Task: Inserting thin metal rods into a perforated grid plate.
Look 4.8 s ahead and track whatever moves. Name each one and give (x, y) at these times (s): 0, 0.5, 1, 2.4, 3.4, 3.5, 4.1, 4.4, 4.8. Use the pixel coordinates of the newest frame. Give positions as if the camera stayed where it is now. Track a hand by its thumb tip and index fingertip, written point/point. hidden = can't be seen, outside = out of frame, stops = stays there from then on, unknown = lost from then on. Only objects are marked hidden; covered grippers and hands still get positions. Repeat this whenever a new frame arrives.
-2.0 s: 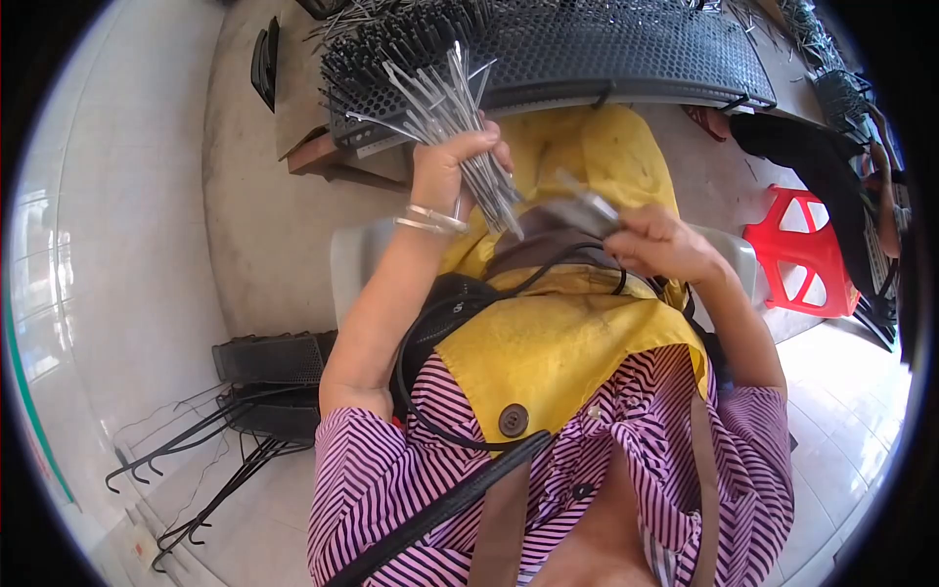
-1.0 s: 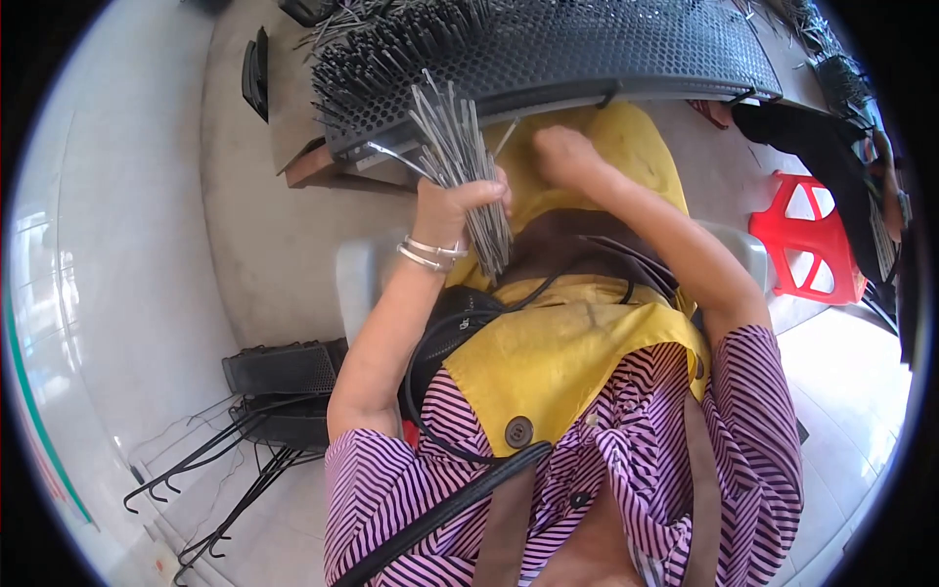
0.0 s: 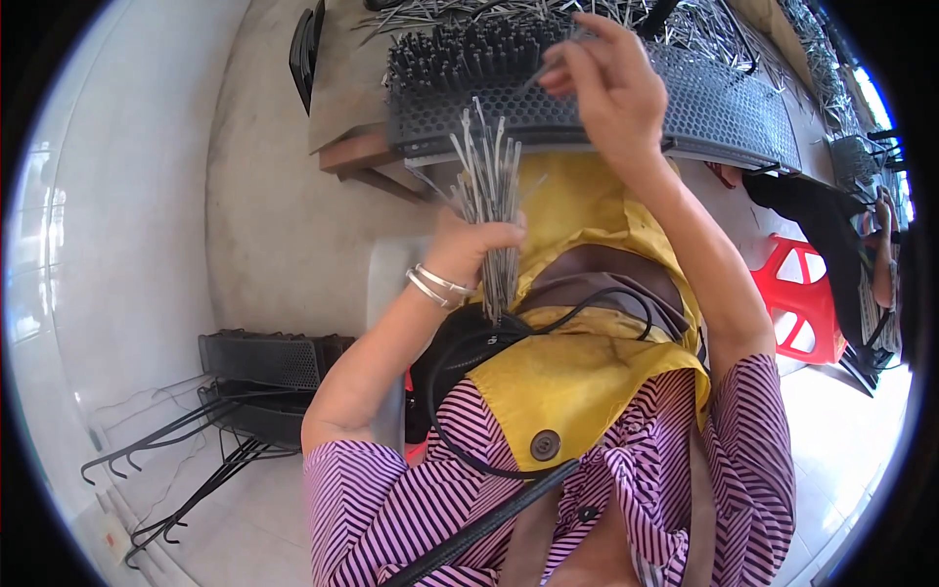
large bundle of thin metal rods: (491, 213) (509, 211) (509, 207) (530, 213) (516, 211) (515, 212) (507, 205) (511, 209) (518, 209)
thin metal rod: hidden hidden hidden hidden hidden hidden hidden (490, 125) (451, 54)
left hand: (521, 235)/(506, 178) (538, 239)/(530, 207) (538, 230)/(529, 185) (545, 232)/(540, 189) (542, 229)/(531, 181) (542, 228)/(530, 182) (534, 222)/(522, 190) (539, 226)/(527, 180) (540, 225)/(520, 164)
right hand: (573, 54)/(578, 20) (494, 67)/(481, 56) (514, 85)/(514, 84) (489, 103)/(490, 89) (405, 44)/(408, 32) (401, 49)/(401, 36) (473, 89)/(485, 69) (487, 97)/(496, 105) (459, 32)/(464, 17)

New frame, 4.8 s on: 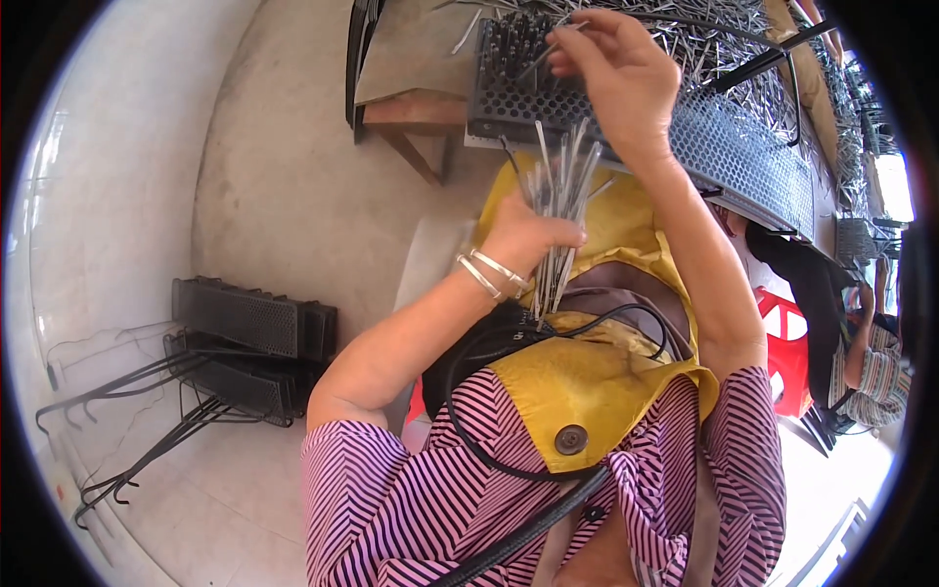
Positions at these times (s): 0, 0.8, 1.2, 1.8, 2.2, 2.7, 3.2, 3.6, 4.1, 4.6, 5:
thin metal rod: hidden hidden (552, 160) (513, 59) hidden hidden hidden hidden hidden hidden hidden
thin dark metal rod: hidden hidden hidden (512, 162) (515, 159) (544, 70) hidden hidden hidden hidden hidden
few thin metal rods: hidden hidden hidden hidden hidden hidden hidden hidden (592, 144) (599, 89) (574, 73)
left hand: (581, 235)/(567, 172) (580, 230)/(572, 202) (584, 241)/(579, 202) (583, 234)/(574, 206) (583, 235)/(576, 206) (589, 237)/(580, 200) (587, 239)/(581, 193) (584, 232)/(573, 191) (586, 236)/(578, 172) (582, 227)/(575, 165) (584, 234)/(576, 201)
right hand: (565, 34)/(572, 22) (515, 66)/(528, 63) (551, 133)/(558, 125) (538, 37)/(541, 30) (499, 84)/(498, 63) (561, 40)/(564, 35) (511, 49)/(513, 39) (555, 81)/(562, 65) (597, 104)/(597, 110) (645, 56)/(636, 50) (622, 46)/(615, 35)

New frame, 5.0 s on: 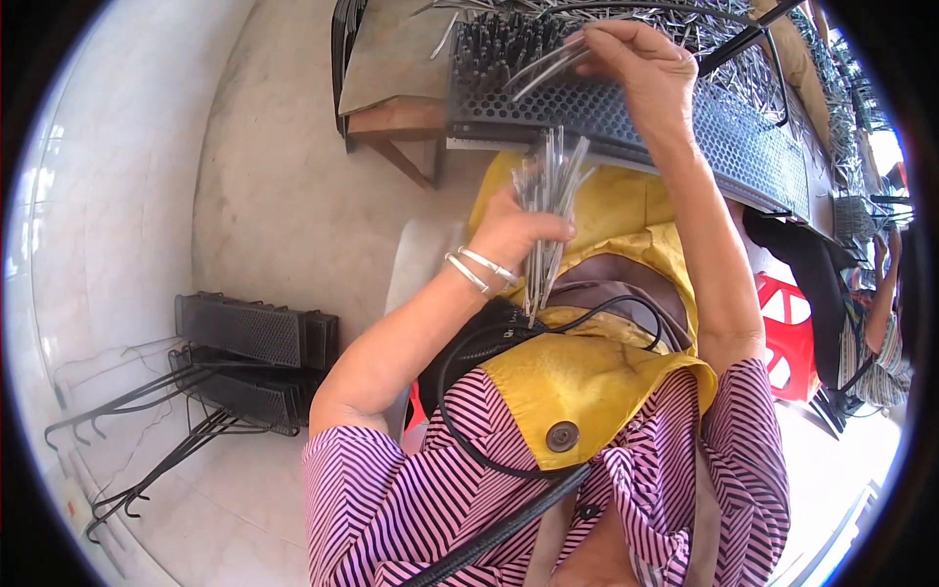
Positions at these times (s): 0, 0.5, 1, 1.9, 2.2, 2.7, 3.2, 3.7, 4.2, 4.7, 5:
few thin metal rods: (549, 68) (520, 82) (527, 84) (487, 79) (493, 74) hidden hidden hidden hidden hidden hidden
few thin metal rods: hidden hidden hidden hidden hidden hidden hidden (583, 157) (586, 65) (563, 70) hidden
left hand: (571, 229)/(561, 196) (568, 226)/(558, 196) (566, 223)/(556, 198) (564, 222)/(556, 196) (563, 224)/(553, 177) (570, 224)/(564, 202) (570, 220)/(562, 198) (566, 229)/(558, 174) (565, 228)/(556, 165) stops
right hand: (595, 36)/(588, 26) (562, 75)/(554, 61) (564, 82)/(556, 70) (506, 59)/(510, 55) (506, 63)/(507, 52) (504, 46)/(516, 41) (547, 68)/(557, 64) (601, 115)/(591, 122) (626, 45)/(616, 37) (579, 55)/(572, 52) (538, 63)/(555, 66)

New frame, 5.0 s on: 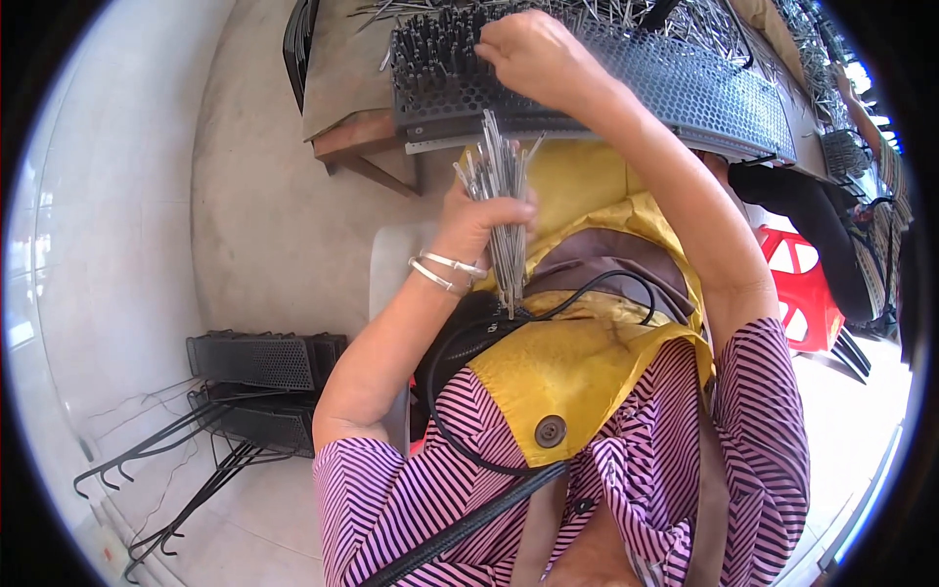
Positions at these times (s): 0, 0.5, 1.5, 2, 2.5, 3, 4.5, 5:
large bundle of thin metal rods: (503, 205) (504, 203) (502, 204) (509, 211) (507, 214) (506, 213) (470, 179) (467, 170)
few thin metal rods: hidden hidden hidden (538, 94) (512, 51) hidden hidden hidden
left hand: (532, 213)/(518, 152) (528, 210)/(514, 145) (529, 206)/(517, 151) (537, 216)/(527, 161) (535, 213)/(522, 160) (534, 213)/(523, 157) (508, 177)/(473, 139) (489, 155)/(479, 139)
right hand: (478, 53)/(497, 51) (540, 116)/(537, 112) (463, 68)/(479, 52) (561, 42)/(551, 50) (543, 11)/(536, 16) (487, 48)/(489, 46) (505, 268)/(496, 254) (509, 255)/(499, 241)

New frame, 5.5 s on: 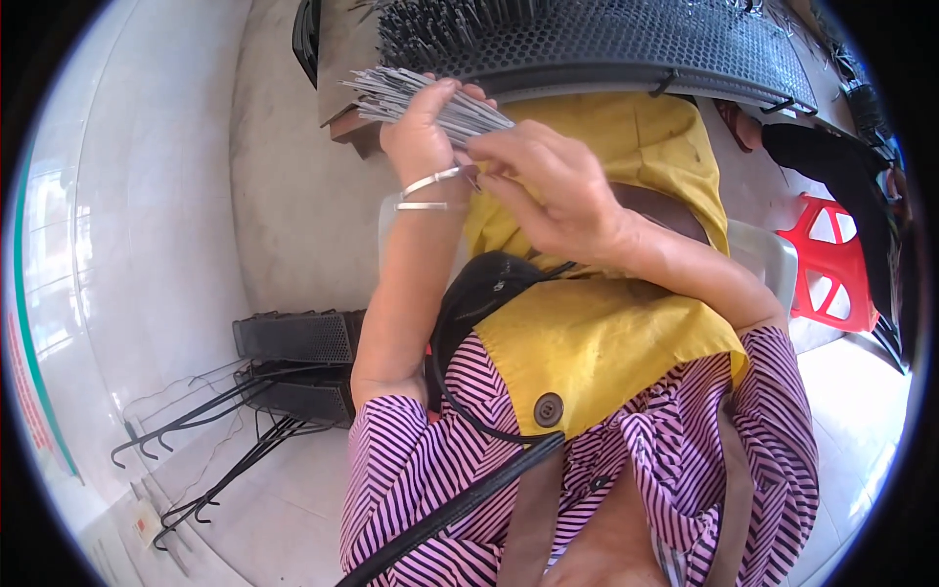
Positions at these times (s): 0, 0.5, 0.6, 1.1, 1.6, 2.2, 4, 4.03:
large bundle of thin metal rods: (434, 109) (423, 82) (421, 88) (451, 162) (485, 213) (514, 222) stops
thin metal rod: hidden (466, 157) (463, 160) (472, 128) (482, 92) hidden hidden hidden
left hand: (447, 84)/(438, 82) (443, 57)/(428, 52) (440, 62)/(425, 56) (468, 141)/(461, 137) (504, 199)/(500, 193) (538, 215)/(540, 213) (541, 215)/(538, 181) (544, 218)/(541, 184)
right hand: (498, 176)/(485, 151) (486, 231)/(469, 202) (488, 213)/(475, 179) (507, 251)/(475, 224) (522, 78)/(509, 68) (409, 47)/(410, 43) (539, 175)/(536, 157) (542, 177)/(538, 154)

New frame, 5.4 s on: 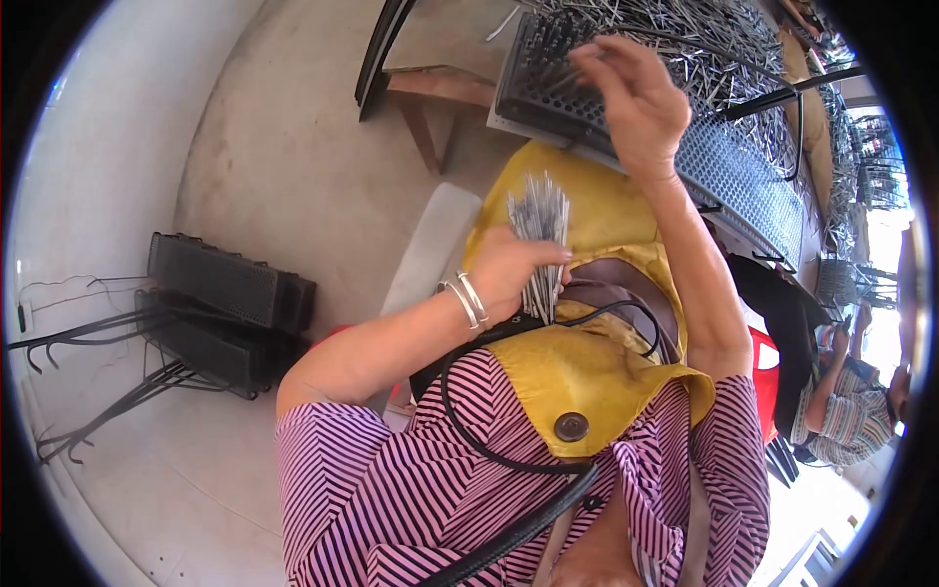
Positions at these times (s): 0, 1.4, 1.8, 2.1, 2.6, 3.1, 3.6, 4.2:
small bunch of metal rods: hidden hidden (583, 246) (589, 248) (596, 241) (641, 111) (645, 96) hidden
right hand: (589, 62)/(594, 43) (569, 111)/(577, 100) (583, 237)/(576, 228) (591, 244)/(588, 242) (605, 228)/(600, 220) (670, 109)/(663, 103) (661, 95)/(656, 84) (603, 72)/(604, 65)

